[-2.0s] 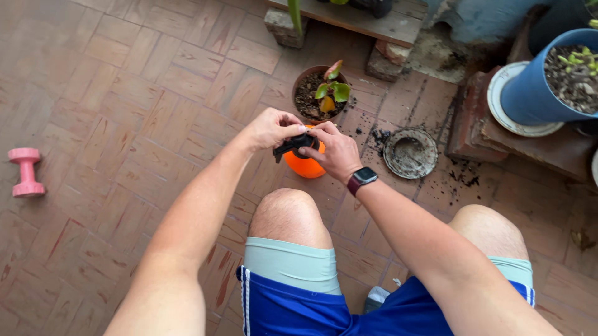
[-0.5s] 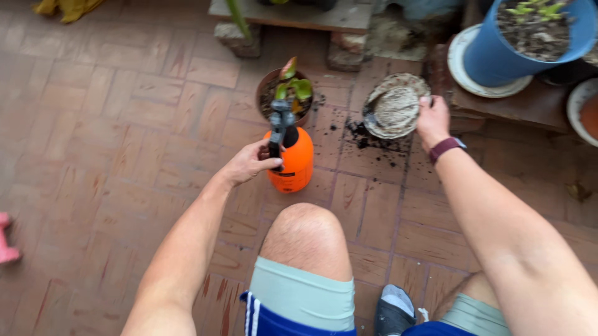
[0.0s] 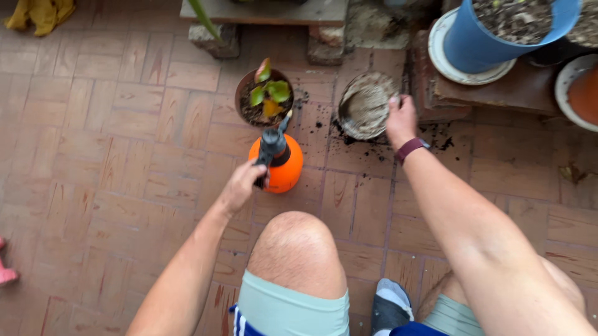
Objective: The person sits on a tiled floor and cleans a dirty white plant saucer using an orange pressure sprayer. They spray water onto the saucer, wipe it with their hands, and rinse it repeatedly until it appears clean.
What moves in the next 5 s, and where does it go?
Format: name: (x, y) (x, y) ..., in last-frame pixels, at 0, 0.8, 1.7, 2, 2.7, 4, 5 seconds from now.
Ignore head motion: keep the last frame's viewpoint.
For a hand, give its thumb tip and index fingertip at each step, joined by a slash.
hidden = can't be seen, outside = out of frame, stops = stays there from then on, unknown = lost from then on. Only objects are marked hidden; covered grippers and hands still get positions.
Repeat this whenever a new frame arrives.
orange pressure sprayer: (276, 159) (302, 186) (298, 191) (303, 182) (302, 183) (302, 186) (286, 185)
white patterned saucer: (369, 106) (384, 106) (390, 102) (379, 109) (375, 115) (369, 104) (379, 106)
left hand: (265, 166)/(272, 176) (292, 181)/(294, 193) (297, 174)/(296, 188) (304, 169)/(302, 184) (296, 157)/(301, 170) (299, 174)/(300, 188) (282, 162)/(287, 174)
right hand: (396, 98)/(395, 98) (405, 109)/(405, 105) (408, 109)/(411, 104) (404, 107)/(397, 108) (397, 107)/(394, 104) (384, 109)/(383, 112) (393, 110)/(393, 109)

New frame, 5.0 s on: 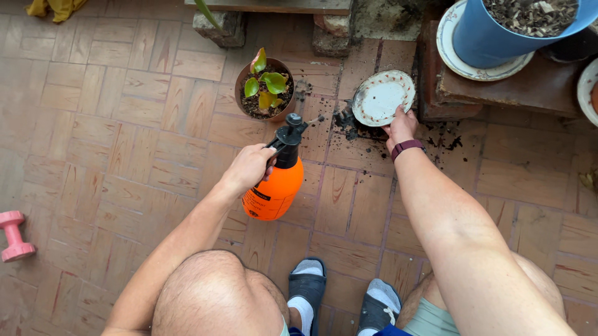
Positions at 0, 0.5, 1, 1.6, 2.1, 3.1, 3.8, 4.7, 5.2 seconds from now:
orange pressure sprayer: (276, 177) (289, 182) (288, 191) (281, 185) (288, 185) (390, 169) (416, 176) (420, 177) (423, 179)
left hand: (272, 153)/(276, 166) (288, 173)/(287, 187) (287, 187)/(286, 198) (277, 176)/(278, 188) (285, 175)/(285, 188) (412, 158)/(410, 158) (479, 89)/(445, 100) (499, 82)/(464, 84) (487, 77)/(457, 90)
right hand: (400, 103)/(401, 102) (393, 111)/(393, 112) (414, 128)/(401, 129) (398, 109)/(382, 107) (385, 99)/(372, 108) (409, 141)/(389, 164) (410, 168)/(415, 175) (414, 175)/(419, 185) (415, 172)/(421, 180)

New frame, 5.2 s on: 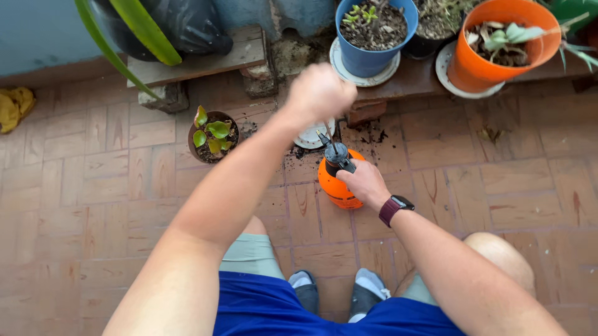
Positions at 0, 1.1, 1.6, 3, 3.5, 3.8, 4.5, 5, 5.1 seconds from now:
orange pressure sprayer: (342, 176) (342, 178) (341, 178) (354, 206) (355, 199) (350, 198) stops
left hand: (348, 94)/(336, 107) (349, 113)/(343, 128) (298, 93)/(305, 105) (289, 72)/(310, 72) (301, 83)/(321, 90) (310, 86)/(312, 89) (311, 82)/(318, 90) (295, 78)/(317, 78) (289, 73)/(316, 75)
right hand: (339, 173)/(346, 178) (337, 180)/(346, 183) (346, 171)/(341, 181) (355, 185)/(350, 200) (356, 180)/(348, 194) (352, 177)/(344, 191) (346, 176)/(339, 190) (344, 184)/(338, 200) (345, 183)/(338, 199)

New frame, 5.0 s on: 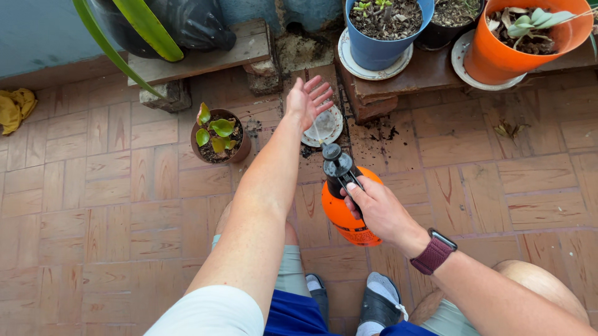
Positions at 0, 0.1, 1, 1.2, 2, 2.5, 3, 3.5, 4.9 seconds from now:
orange pressure sprayer: (352, 201) (353, 198) (352, 206) (350, 208) (355, 199) (353, 211) (352, 197) (360, 189) (364, 191)
left hand: (298, 75)/(320, 75) (292, 70)/(320, 71) (282, 68)/(305, 69) (282, 66)/(305, 65) (321, 89)/(328, 96) (328, 126)/(329, 129) (321, 124)/(327, 126) (311, 131)/(300, 118) (314, 142)/(313, 143)
right hand: (352, 184)/(345, 201) (352, 183)/(346, 200) (351, 187)/(342, 201) (349, 189)/(341, 203) (354, 178)/(345, 189) (351, 188)/(344, 197) (346, 176)/(343, 189) (349, 169)/(347, 183) (355, 168)/(351, 180)

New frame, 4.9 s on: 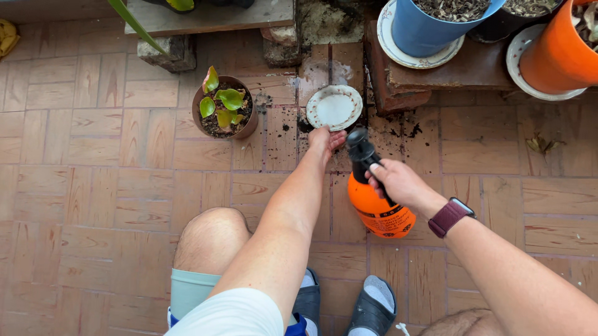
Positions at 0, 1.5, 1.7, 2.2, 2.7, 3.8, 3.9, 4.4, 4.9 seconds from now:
orange pressure sprayer: (378, 191) (406, 175) (411, 171) (404, 157) (420, 151) stops
white patterned saucer: (335, 108) (334, 115) (337, 119) (334, 119) (326, 113) (345, 139) (339, 142) (341, 136) (339, 131)
left hand: (326, 127)/(325, 128) (358, 132)/(350, 113) (326, 118)/(319, 117) (313, 117)/(307, 116) (291, 113)/(291, 120) (370, 147)/(381, 129) (363, 139)/(369, 117) (359, 135)/(361, 106) (346, 115)/(320, 74)
right hand: (374, 166)/(368, 179) (432, 164)/(419, 171) (432, 169)/(424, 168) (428, 171)/(430, 158) (370, 136)/(360, 134) (348, 154)/(361, 129) (346, 152)/(359, 127) (342, 150)/(357, 121) (346, 147)/(359, 112)

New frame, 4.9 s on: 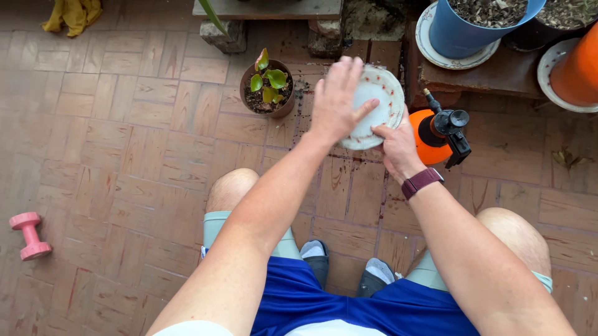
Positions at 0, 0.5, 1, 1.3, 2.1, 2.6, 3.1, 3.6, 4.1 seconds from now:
white patterned saucer: (365, 107) (360, 123) (362, 124) (361, 122) (366, 124) (365, 124) (381, 100) (381, 95) (385, 97)
left hand: (374, 98)/(356, 60) (367, 94)/(342, 100) (360, 85)/(344, 102) (368, 91)/(342, 101) (358, 92)/(348, 103) (366, 89)/(346, 104) (353, 109)/(351, 115) (358, 113)/(351, 119) (340, 104)/(351, 120)
right hand: (370, 126)/(386, 96) (372, 129)/(385, 102) (373, 128)/(385, 105) (374, 126)/(387, 103) (380, 127)/(391, 104) (380, 125)/(389, 102) (392, 112)/(414, 91) (393, 108)/(419, 94) (399, 108)/(420, 93)

